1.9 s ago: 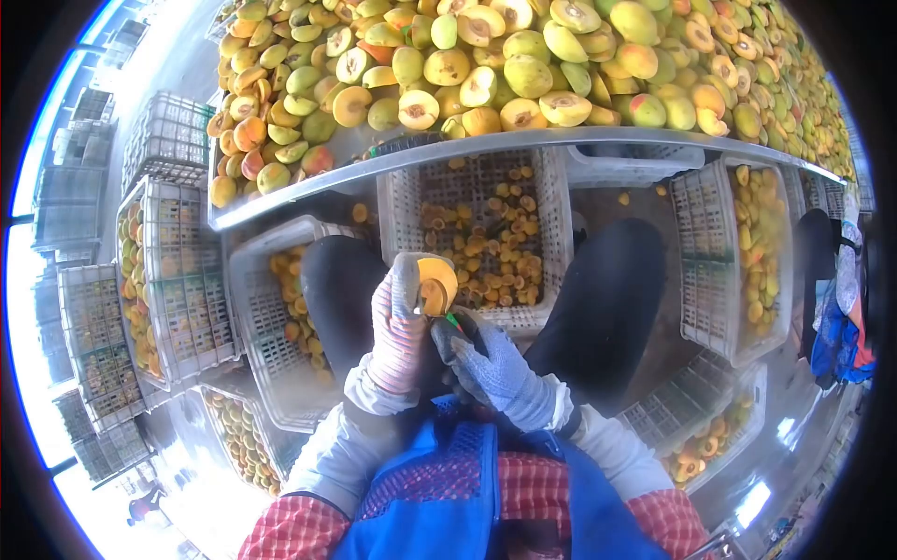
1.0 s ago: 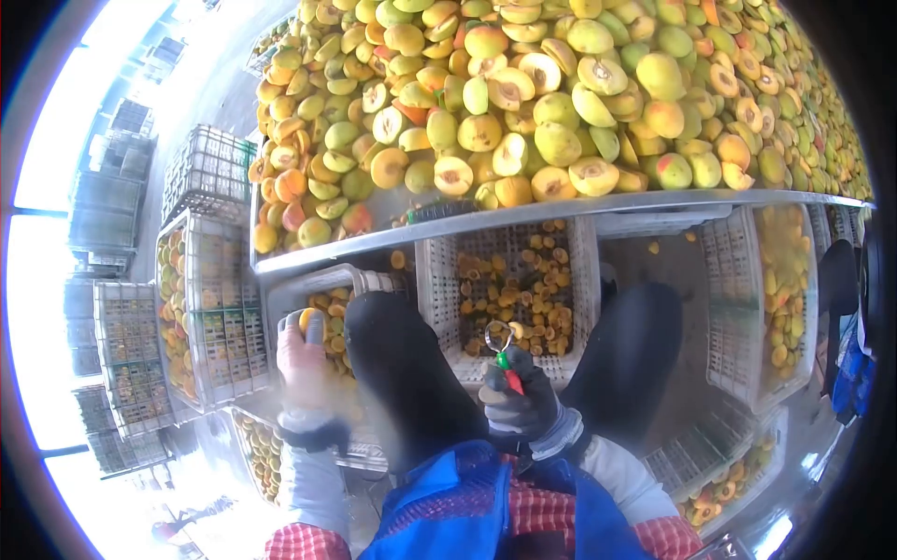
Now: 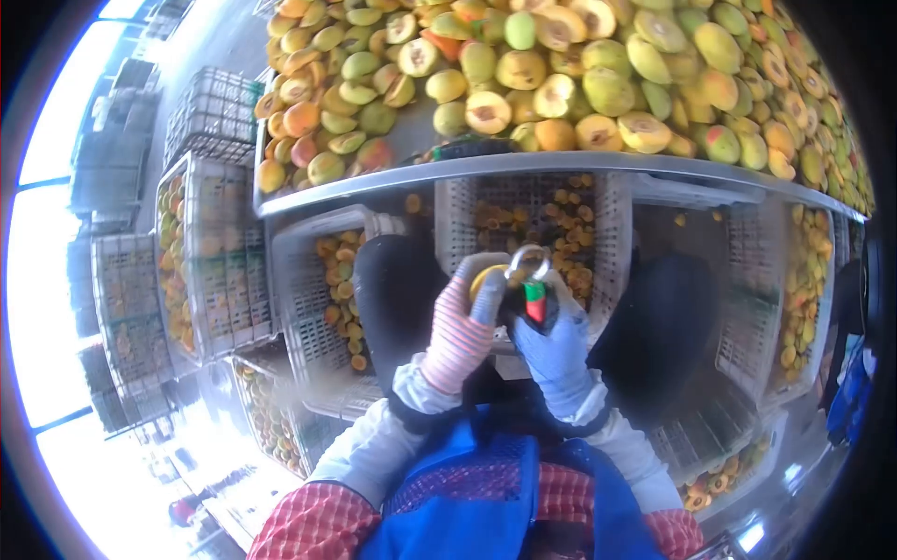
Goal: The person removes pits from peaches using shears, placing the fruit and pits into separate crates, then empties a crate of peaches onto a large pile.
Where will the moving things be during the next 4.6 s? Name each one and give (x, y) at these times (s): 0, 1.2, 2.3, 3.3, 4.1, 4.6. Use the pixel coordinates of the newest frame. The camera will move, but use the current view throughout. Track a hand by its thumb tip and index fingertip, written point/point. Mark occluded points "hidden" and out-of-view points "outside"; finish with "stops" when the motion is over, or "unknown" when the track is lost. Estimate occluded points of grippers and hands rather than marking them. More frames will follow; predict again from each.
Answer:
red and green pitting shears: (533, 290) (514, 354) (578, 225) (545, 255) (507, 323) (510, 349)
yellow peach half: (486, 284) (516, 319) hidden hidden hidden hidden
yellow peach half: (488, 112) (488, 112) (488, 112) (503, 112) (501, 288) (510, 302)
left hand: (503, 281)/(506, 267) (502, 291)/(524, 292) (575, 416)/(583, 389) (511, 122)/(477, 98) (474, 267)/(497, 266) (489, 273)/(506, 284)
right hand: (504, 304)/(522, 290) (521, 370)/(497, 359) (592, 199)/(560, 199) (554, 239)/(527, 267) (498, 336)/(492, 327) (521, 330)/(511, 376)

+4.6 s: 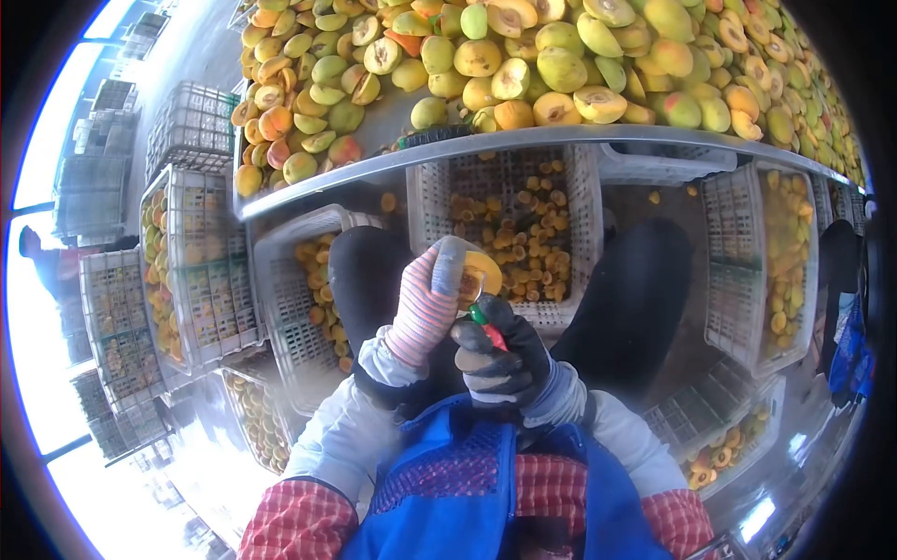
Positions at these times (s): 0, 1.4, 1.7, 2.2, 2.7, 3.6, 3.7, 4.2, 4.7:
red and green pitting shears: (479, 316) (501, 273) (496, 291) (495, 317) (500, 321) (512, 256) stops
yellow peach half: (478, 274) (496, 234) (502, 253) (492, 278) (387, 270) hidden hidden hidden hidden
yellow peach half: (383, 56) (383, 56) (383, 56) (383, 56) (383, 56) (383, 56) (383, 56) (385, 54) (403, 56)
left hand: (453, 244)/(473, 257) (477, 211)/(499, 217) (493, 211)/(512, 237) (485, 233)/(512, 266) (462, 239)/(486, 256) (454, 323)/(449, 308) (383, 210)/(377, 201) (380, 96)/(358, 72) (401, 115)/(399, 73)
right hand: (489, 297)/(482, 343) (492, 292)/(481, 279) (501, 300)/(482, 289) (503, 306)/(480, 341) (517, 296)/(505, 345) (518, 245)/(501, 270) (519, 248)/(503, 273) (516, 245)/(498, 271) (521, 240)/(502, 266)

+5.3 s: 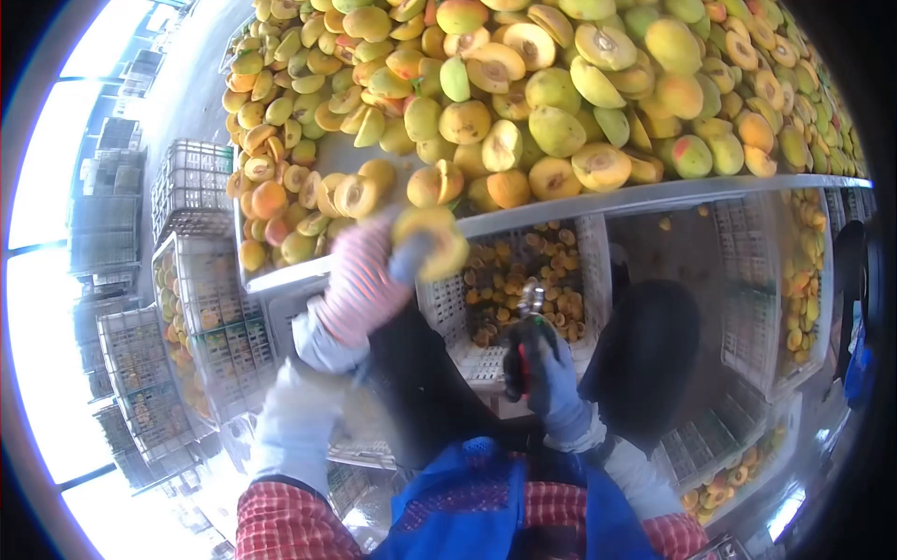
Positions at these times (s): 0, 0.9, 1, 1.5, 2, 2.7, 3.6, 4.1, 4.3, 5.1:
red and green pitting shears: (528, 325) (506, 402) (514, 392) (498, 408) (502, 412) (511, 437) (516, 391) (520, 357) (501, 376) (489, 386)
yellow peach half: (429, 244) (472, 370) (461, 377) (482, 387) (488, 388) (504, 392) (369, 382) hidden hidden hidden
yellow peach half: (356, 196) (356, 196) (356, 196) (356, 196) (356, 196) (356, 196) (356, 196) (373, 188) (444, 273) (474, 360)
left hand: (430, 239)/(422, 228) (466, 366)/(477, 349) (432, 359)/(464, 348) (458, 374)/(482, 363) (464, 377)/(485, 364) (500, 386)/(518, 366) (344, 370)/(348, 344) (379, 200)/(358, 170) (446, 268)/(418, 247) (446, 360)/(456, 342)
right hand: (534, 333)/(515, 327) (478, 414)/(495, 400) (491, 414)/(504, 399) (482, 433)/(485, 405) (488, 437)/(487, 406) (520, 419)/(510, 466) (525, 370)/(517, 407) (525, 343)/(502, 371) (517, 367)/(487, 398) (477, 404)/(473, 380)

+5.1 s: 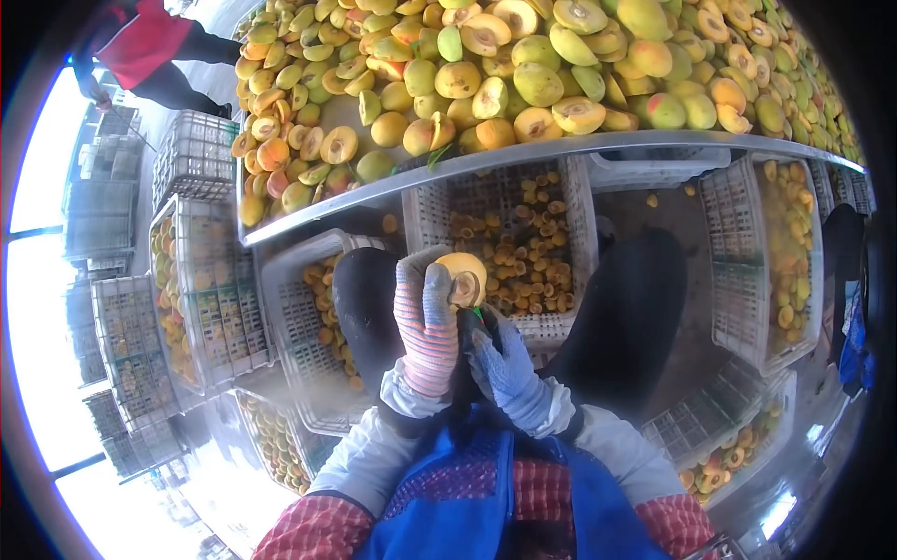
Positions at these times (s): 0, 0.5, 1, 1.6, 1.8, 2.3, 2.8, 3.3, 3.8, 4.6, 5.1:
red and green pitting shears: (476, 312) (488, 325) (488, 351) (498, 319) (486, 303) (506, 281) (471, 280) (473, 309) (468, 323) (512, 316) (483, 293)
yellow peach half: (461, 280) (480, 294) (476, 300) (325, 298) hidden hidden hidden hidden hidden hidden hidden
green-skinned peach half: (376, 165) (376, 165) (376, 165) (376, 165) (376, 165) (373, 165) (456, 241) (461, 273) (465, 289) (445, 285) hidden
left hand: (433, 270)/(444, 259) (462, 283)/(470, 271) (478, 288)/(490, 273) (289, 288)/(315, 265) (314, 242)/(292, 231) (373, 169)/(351, 162) (432, 243)/(455, 209) (430, 261)/(451, 246) (456, 264)/(476, 266) (411, 260)/(444, 269) (332, 139)/(313, 121)
right hand: (463, 329)/(460, 308) (481, 341)/(472, 324) (505, 338)/(477, 382) (512, 304)/(498, 339) (498, 291)/(480, 324) (511, 263)/(491, 297) (461, 301)/(452, 280) (459, 330)/(457, 307) (477, 331)/(458, 324) (534, 302)/(526, 350) (490, 281)/(475, 307)

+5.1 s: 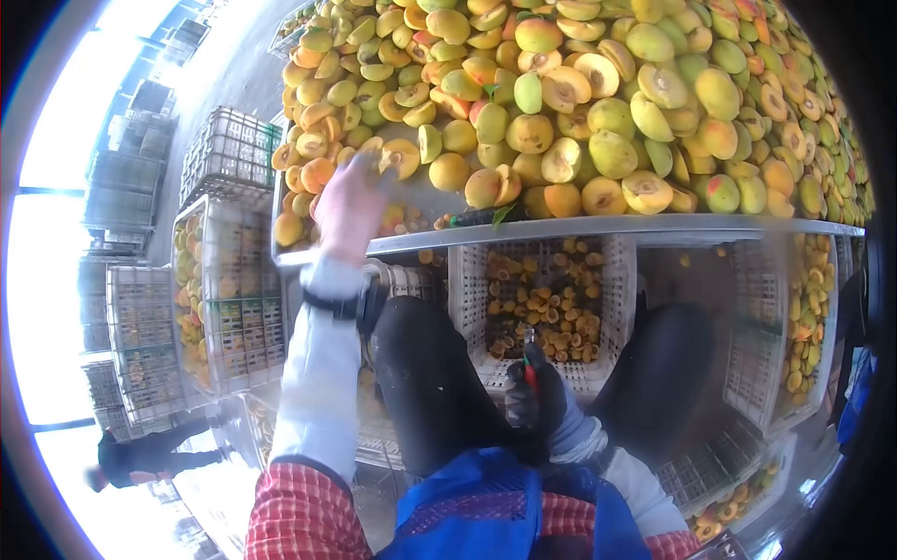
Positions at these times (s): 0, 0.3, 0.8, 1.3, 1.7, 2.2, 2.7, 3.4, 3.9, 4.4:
red and green pitting shears: (530, 358) (545, 350) (521, 357) (518, 388) (526, 411) (545, 383) (541, 344) (563, 337) (529, 379) (530, 393)
yellow peach half: (399, 158) (416, 170) (515, 330) (515, 368) (524, 369) (417, 360) hidden hidden hidden hidden
yellow peach half: hidden hidden (411, 148) (411, 148) (411, 148) (411, 148) (405, 131) (529, 348) (525, 358) (531, 367)
left hand: (392, 178)/(372, 153) (422, 181)/(403, 153) (486, 317)/(499, 305) (510, 339)/(523, 341) (522, 352)/(528, 337) (378, 342)/(402, 322) (411, 140)/(397, 111) (535, 347)/(527, 307) (500, 340)/(515, 328) (520, 340)/(529, 343)
right hand: (537, 346)/(522, 373) (552, 336)/(531, 360) (502, 383)/(503, 361) (519, 396)/(509, 393) (538, 399)/(512, 430) (561, 370)/(549, 408) (547, 334)/(529, 360) (543, 353)/(539, 351) (515, 398)/(524, 376) (523, 407)/(513, 395)

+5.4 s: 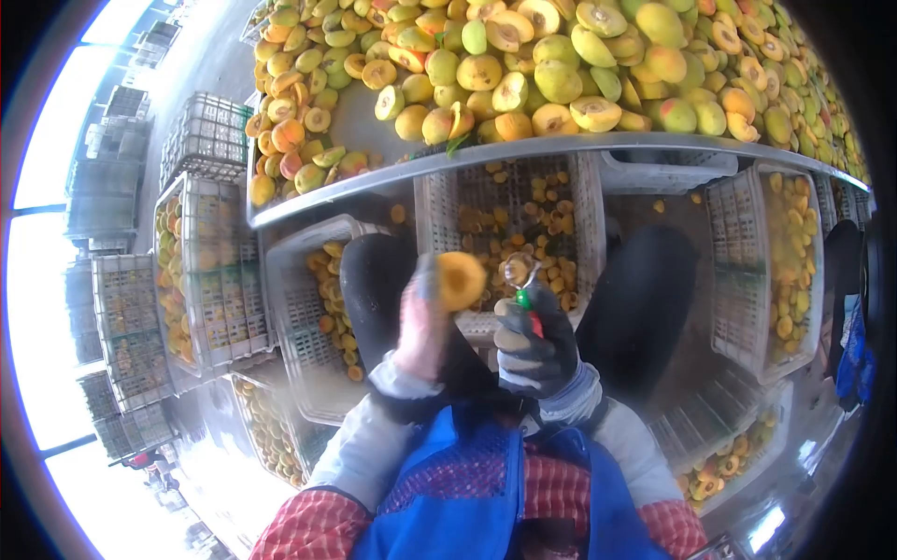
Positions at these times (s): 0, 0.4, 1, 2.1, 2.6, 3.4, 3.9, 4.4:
red and green pitting shears: (524, 300) (508, 283) (507, 247) (518, 287) (509, 265) (491, 293) (487, 317) (499, 312)
orange-fleshed peach half: (412, 123) (412, 123) (459, 210) (362, 262) hidden hidden hidden hidden
yellow-green peach half: (390, 102) (390, 102) (390, 102) (390, 102) (386, 91) (484, 260) (489, 287) (490, 279)
left hand: (432, 269)/(453, 264) (370, 166)/(360, 144) (443, 173)/(470, 183) (357, 245)/(376, 234) (396, 102)/(380, 94) (456, 243)/(471, 233) (481, 253)/(499, 260) (466, 257)/(487, 251)
right hand: (537, 288)/(528, 324) (513, 269)/(495, 297) (510, 261)/(492, 257) (530, 280)/(522, 315) (514, 256)/(494, 281) (482, 309)/(475, 305) (493, 334)/(474, 315) (486, 326)/(480, 306)

